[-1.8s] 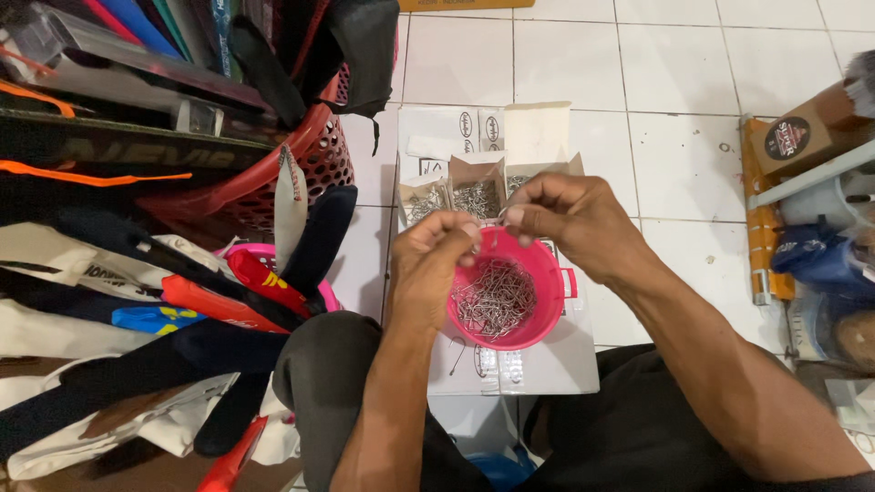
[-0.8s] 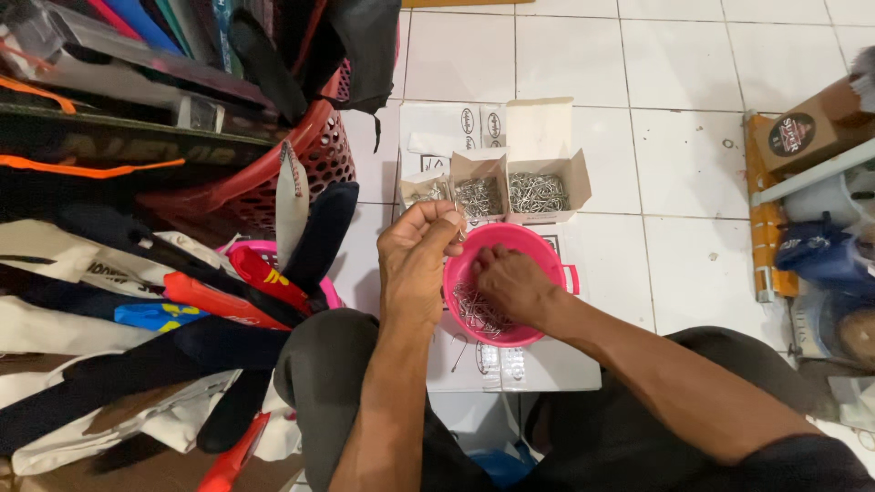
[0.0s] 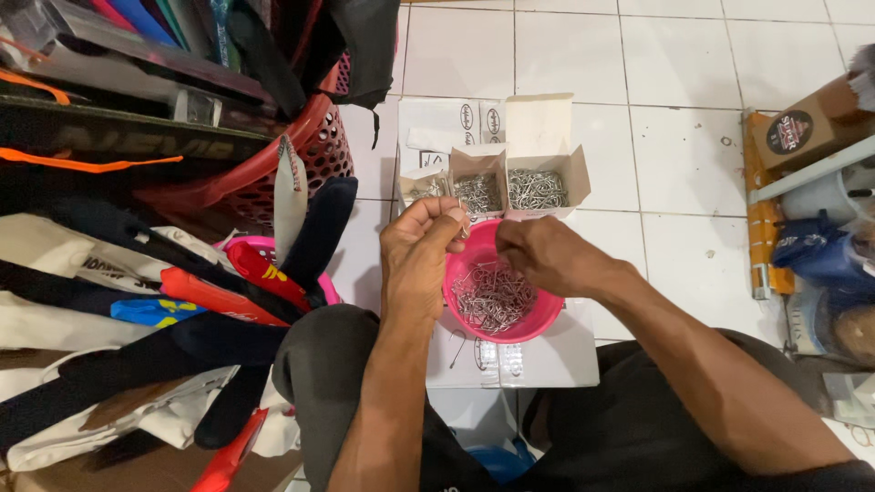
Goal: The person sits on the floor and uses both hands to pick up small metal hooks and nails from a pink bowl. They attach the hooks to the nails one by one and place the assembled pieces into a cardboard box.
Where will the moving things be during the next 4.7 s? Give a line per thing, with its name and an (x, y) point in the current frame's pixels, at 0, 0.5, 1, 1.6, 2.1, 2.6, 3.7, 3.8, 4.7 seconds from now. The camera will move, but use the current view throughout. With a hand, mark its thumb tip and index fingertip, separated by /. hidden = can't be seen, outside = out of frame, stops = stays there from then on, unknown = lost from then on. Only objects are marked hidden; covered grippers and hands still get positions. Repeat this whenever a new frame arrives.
silver fishing hook: (461, 223) (482, 234) (492, 236) (491, 247) (489, 245) (490, 246) (396, 203) (387, 203) (408, 205)
silver fishing hook: hidden (497, 243) (502, 237) (507, 253) (501, 254) (499, 244) (481, 208) (462, 202) hidden
left hand: (460, 215)/(461, 207) (473, 230)/(481, 226) (484, 239)/(494, 236) (484, 249)/(494, 253) (481, 248)/(491, 251) (485, 245)/(494, 247) (393, 201)/(394, 192) (384, 200)/(385, 190) (402, 201)/(407, 194)
right hand: (510, 258)/(504, 261) (513, 239)/(505, 245) (513, 230)/(508, 236) (524, 235)/(514, 250) (529, 260)/(522, 262) (518, 247)/(521, 254) (487, 212)/(485, 214) (463, 207)/(469, 209) (483, 291)/(483, 280)

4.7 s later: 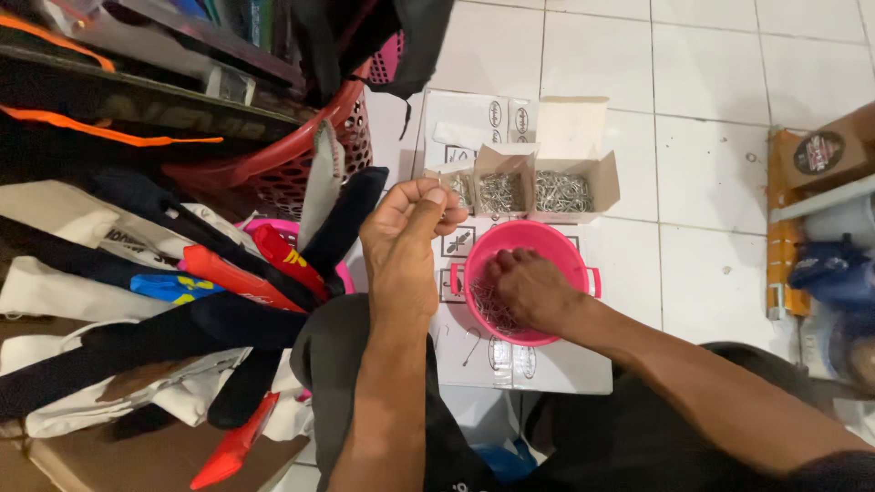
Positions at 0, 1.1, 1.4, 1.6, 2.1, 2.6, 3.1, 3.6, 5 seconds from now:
silver fishing hook: (443, 200) (508, 232) (521, 243) (523, 244) (519, 240) (521, 240) (532, 255) (504, 234) (473, 205)
silver fishing hook: hidden (525, 258) (533, 255) (534, 255) (530, 252) (537, 238) (541, 245) (539, 228) hidden
left hand: (438, 195)/(443, 189) (505, 226)/(511, 223) (511, 243)/(523, 243) (513, 243)/(524, 243) (506, 243)/(518, 242) (516, 234)/(524, 234) (535, 245)/(542, 248) (508, 237)/(516, 234) (471, 203)/(478, 199)
right hand: (502, 292)/(503, 281) (549, 265)/(533, 270) (555, 259)/(543, 262) (555, 259)/(543, 260) (571, 253)/(558, 259) (553, 239)/(537, 236) (555, 237)/(546, 236) (557, 226)/(546, 219) (514, 285)/(522, 291)

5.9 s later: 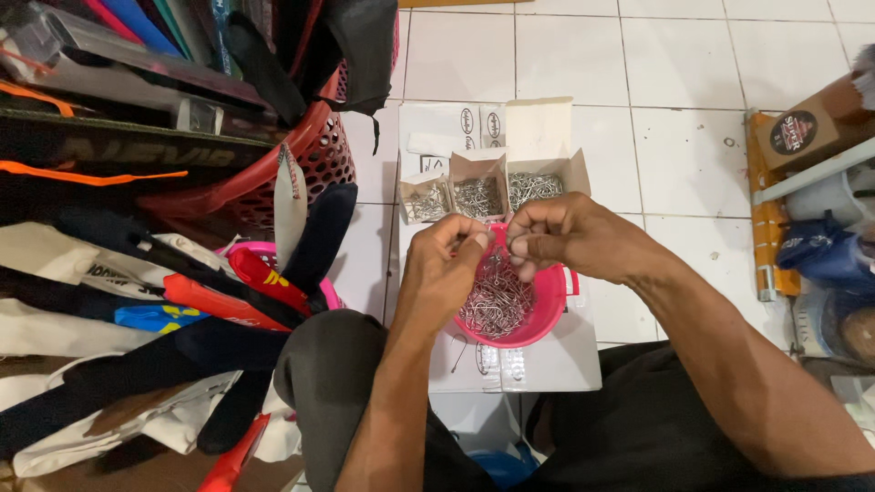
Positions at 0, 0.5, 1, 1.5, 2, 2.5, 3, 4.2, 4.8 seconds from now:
silver fishing hook: (503, 251) (503, 257) (499, 267) (493, 263) (494, 248) (494, 253) (505, 243) (517, 234) (512, 228)
left hand: (480, 241)/(491, 243) (484, 246)/(500, 247) (481, 238)/(494, 240) (473, 232)/(483, 232) (470, 228)/(480, 228) (475, 231)/(485, 230) (488, 236)/(497, 237) (497, 232)/(504, 228) (489, 224)/(494, 222)
right hand: (518, 249)/(509, 252) (515, 253)/(508, 255) (520, 255)/(507, 252) (526, 264)/(515, 266) (513, 248)/(499, 246) (515, 260)/(505, 263) (515, 246)/(505, 240) (536, 216)/(533, 213) (532, 221)/(527, 218)

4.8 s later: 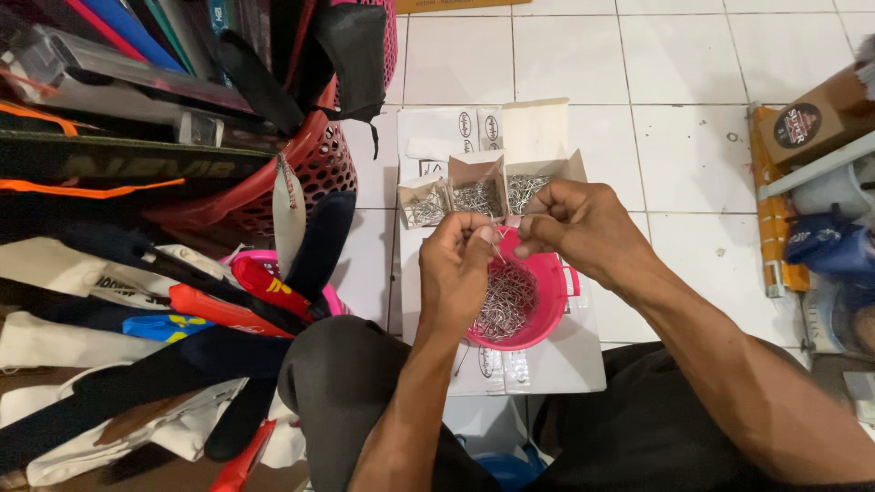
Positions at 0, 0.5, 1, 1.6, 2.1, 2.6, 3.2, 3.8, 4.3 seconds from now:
silver fishing hook: (494, 241) (491, 235) (493, 236) (378, 213) (379, 212) (406, 217) (426, 219) (446, 225) (487, 244)
silver fishing hook: (507, 232) (498, 237) (499, 233) (459, 212) hidden hidden hidden hidden hidden
silver fishing hook: hidden hidden hidden hidden hidden hidden hidden (497, 268) (497, 251)
left hand: (484, 229)/(490, 227) (481, 230)/(492, 227) (487, 233)/(494, 226) (371, 211)/(375, 201) (374, 209)/(379, 201) (401, 212)/(407, 206) (421, 216)/(426, 209) (445, 219)/(450, 215) (479, 250)/(492, 252)
right hand: (527, 225)/(522, 223) (510, 236)/(500, 240) (506, 230)/(503, 234) (459, 218)/(463, 220) (444, 217)/(449, 224) (480, 305)/(478, 292) (508, 287)/(499, 283) (511, 269)/(504, 266) (509, 257)/(500, 257)

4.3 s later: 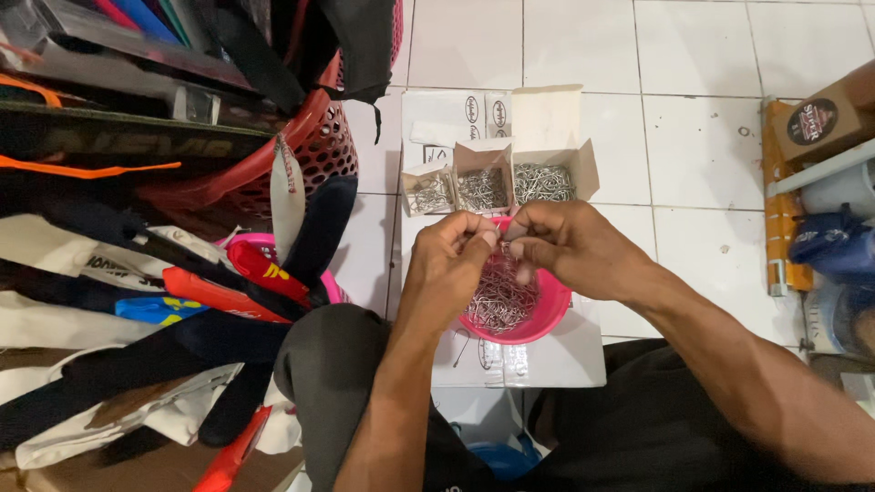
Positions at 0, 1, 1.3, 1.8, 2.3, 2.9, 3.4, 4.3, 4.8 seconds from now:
silver fishing hook: (495, 236) (499, 229) (499, 230) (501, 230) (511, 234) (509, 233) (382, 199) (415, 204) (438, 209)
silver fishing hook: (505, 243) (514, 231) (513, 224) (514, 233) (519, 234) (515, 228) (450, 178) hidden hidden
left hand: (486, 243)/(500, 245) (492, 230)/(507, 228) (487, 229)/(502, 226) (494, 224)/(508, 223) (504, 236)/(518, 232) (509, 237)/(522, 228) (377, 199)/(384, 191) (409, 203)/(416, 198) (434, 207)/(443, 201)
right hand: (516, 250)/(507, 250) (527, 231)/(519, 223) (529, 230)/(519, 212) (531, 229)/(516, 218) (527, 232)/(515, 224) (522, 227)/(514, 217) (454, 187)/(453, 183) (498, 291)/(492, 280) (511, 275)/(500, 280)

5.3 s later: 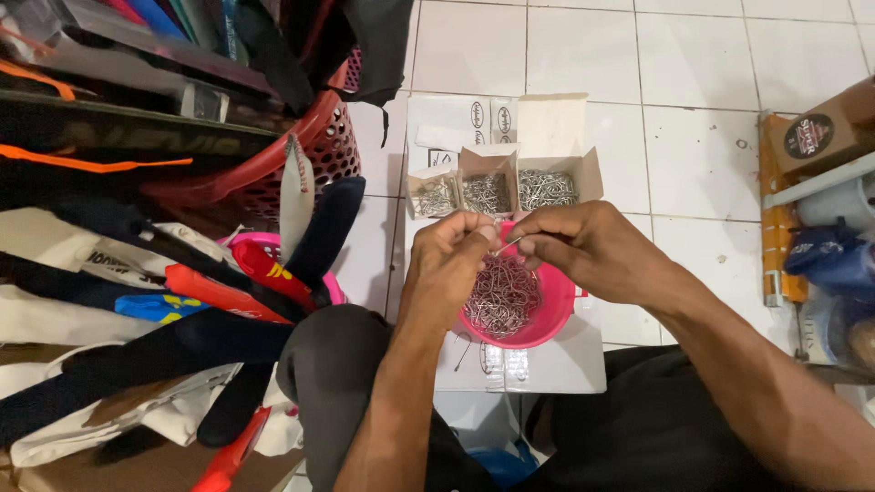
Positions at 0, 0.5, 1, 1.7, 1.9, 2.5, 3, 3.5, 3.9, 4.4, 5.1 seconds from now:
silver fishing hook: (495, 236) (507, 240) (510, 241) (441, 210) (397, 204) (411, 203) (444, 210) (459, 220) (508, 239) (509, 244) (475, 224)
silver fishing hook: (510, 245) (513, 238) (516, 235) (513, 224) (471, 201) hidden hidden hidden hidden hidden hidden
silver fishing hook: hidden hidden hidden hidden hidden hidden hidden (515, 272) (521, 239) (521, 243) (587, 185)
left hand: (488, 234)/(499, 234) (499, 241)/(512, 242) (501, 241)/(515, 245) (438, 210)/(448, 197) (391, 205)/(399, 191) (405, 203)/(417, 195) (439, 208)/(447, 201) (454, 213)/(464, 209) (504, 239)/(514, 240) (505, 242)/(516, 243) (471, 221)/(481, 219)
right hand: (523, 245)/(508, 249) (519, 241)/(509, 230) (517, 238)/(514, 228) (517, 227)/(515, 222) (472, 210)/(474, 205) (500, 285)/(490, 281) (496, 291)/(507, 309) (520, 258)/(509, 259) (529, 244)/(518, 235) (535, 233)/(525, 229) (596, 180)/(586, 170)

